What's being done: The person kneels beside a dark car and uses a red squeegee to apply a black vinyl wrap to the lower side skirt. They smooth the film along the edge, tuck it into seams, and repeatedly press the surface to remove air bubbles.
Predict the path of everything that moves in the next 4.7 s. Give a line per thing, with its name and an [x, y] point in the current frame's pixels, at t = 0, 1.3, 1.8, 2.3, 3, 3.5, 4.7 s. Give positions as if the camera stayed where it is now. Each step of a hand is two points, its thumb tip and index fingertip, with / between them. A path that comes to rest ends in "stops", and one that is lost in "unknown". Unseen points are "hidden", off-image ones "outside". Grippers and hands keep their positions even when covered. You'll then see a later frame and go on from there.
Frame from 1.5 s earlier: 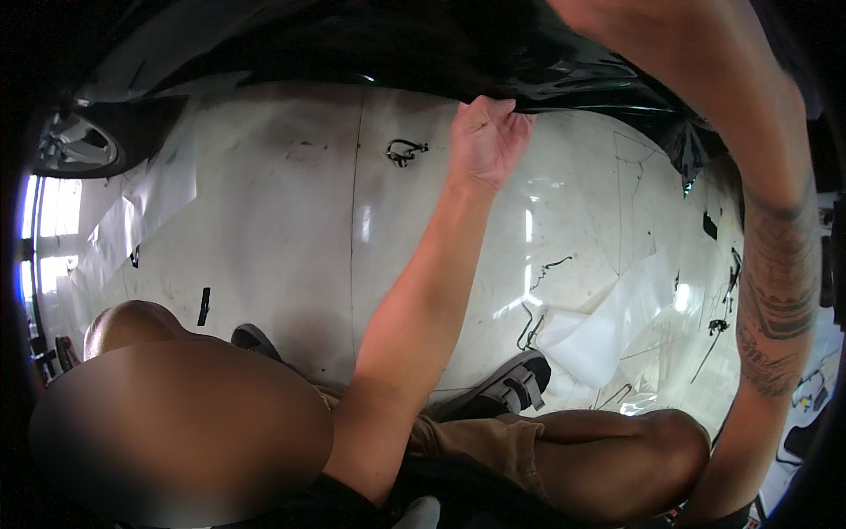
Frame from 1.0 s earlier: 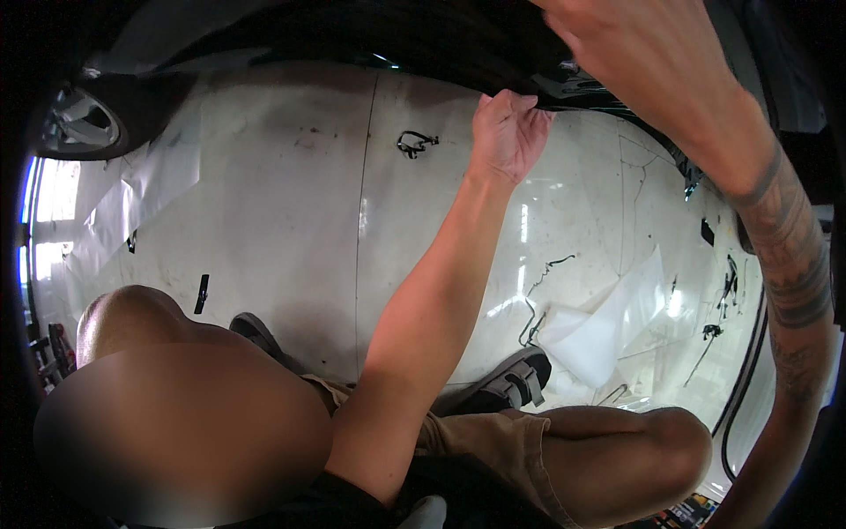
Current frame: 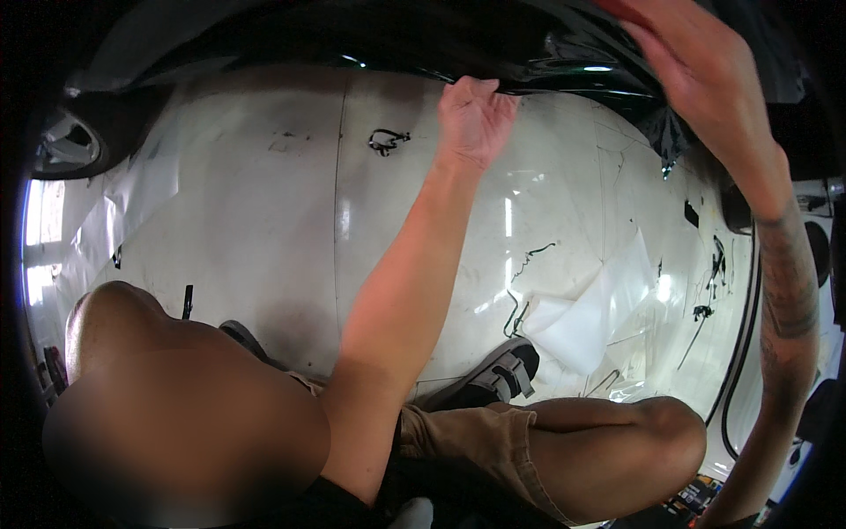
red squeegee with blue felt edge: [619, 8] [569, 428] [579, 439] stops
black vinyl wrap sheet: [423, 37] [496, 41] [487, 45] [498, 64] [498, 42] [501, 52] [499, 52]
left hand: [464, 85]/[469, 76] [457, 70]/[452, 52] [459, 79]/[447, 60] [422, 75]/[456, 51] [433, 34]/[496, 17] [450, 39]/[507, 39] [456, 25]/[493, 22]
right hand: [629, 26]/[620, 5] [683, 394]/[691, 388] [574, 112]/[553, 105] [581, 109]/[568, 87] [581, 104]/[567, 71] [580, 107]/[563, 74] [569, 102]/[555, 78]

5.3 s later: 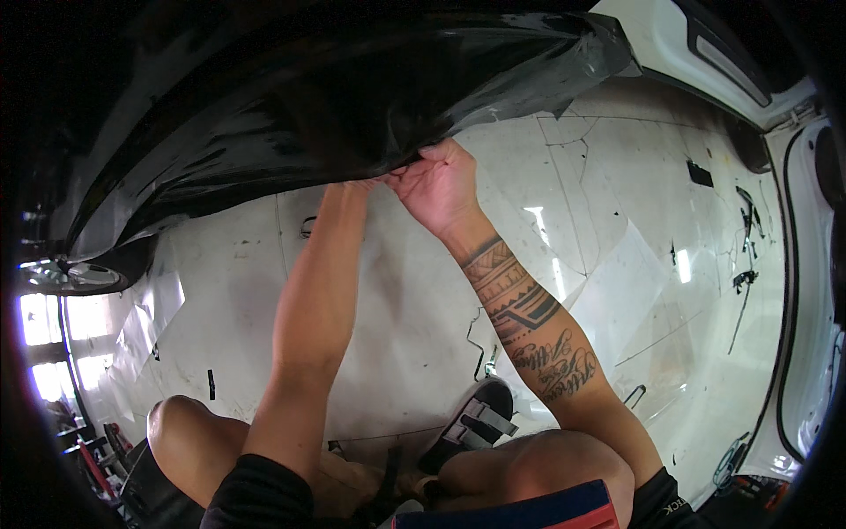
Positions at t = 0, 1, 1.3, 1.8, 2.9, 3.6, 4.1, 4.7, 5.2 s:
red squeegee with blue felt edge: [518, 513] [518, 513] [513, 496] [487, 155] [260, 47] [343, 2] [458, 19] [611, 11] [612, 65]
black vinyl wrap sheet: [344, 119] [347, 134] [337, 138] [313, 127] [295, 127] [303, 126] [303, 130] [320, 126] [310, 134]
left hand: [320, 112]/[358, 85] [397, 167]/[410, 177] [395, 168]/[408, 189] [433, 150]/[443, 171] [422, 154]/[450, 168] [416, 150]/[451, 155] [418, 150]/[450, 169] [425, 144]/[448, 169] [403, 144]/[420, 183]
right hand: [428, 144]/[402, 123] [549, 228]/[526, 203] outside/[563, 521] [369, 193]/[402, 122] [267, 55]/[246, 44] [349, 22]/outside [469, 42]/[447, 24] [606, 37]/[604, 27] [643, 86]/[623, 60]

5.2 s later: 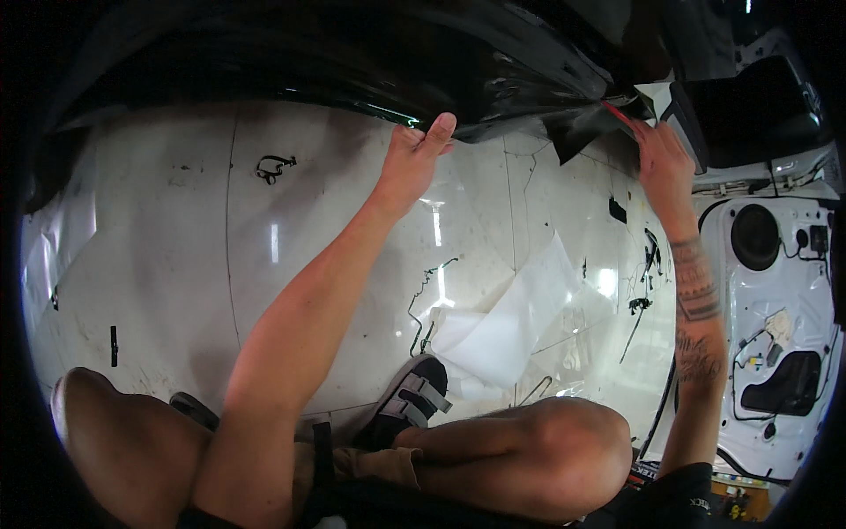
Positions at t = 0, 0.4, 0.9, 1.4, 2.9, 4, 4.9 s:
red squeegee with blue felt edge: [620, 116] [608, 115] [524, 216] [507, 167] [507, 184] [553, 305] [541, 71]
black vinyl wrap sheet: [357, 60] [381, 67] [410, 49] [452, 48] [487, 66] [474, 61] [431, 64]
left hand: [452, 108]/[444, 148] [456, 111]/[439, 159] [436, 118]/[433, 147] [416, 110]/[433, 115] [460, 242]/[452, 233] [578, 139]/[591, 146] [564, 143]/[578, 141]
right hand: [642, 141]/[639, 120] [630, 143]/[631, 131] [519, 193]/[516, 169] [554, 129]/[533, 119] [537, 139]/[511, 138] [554, 277]/[552, 279] [537, 59]/[544, 76]

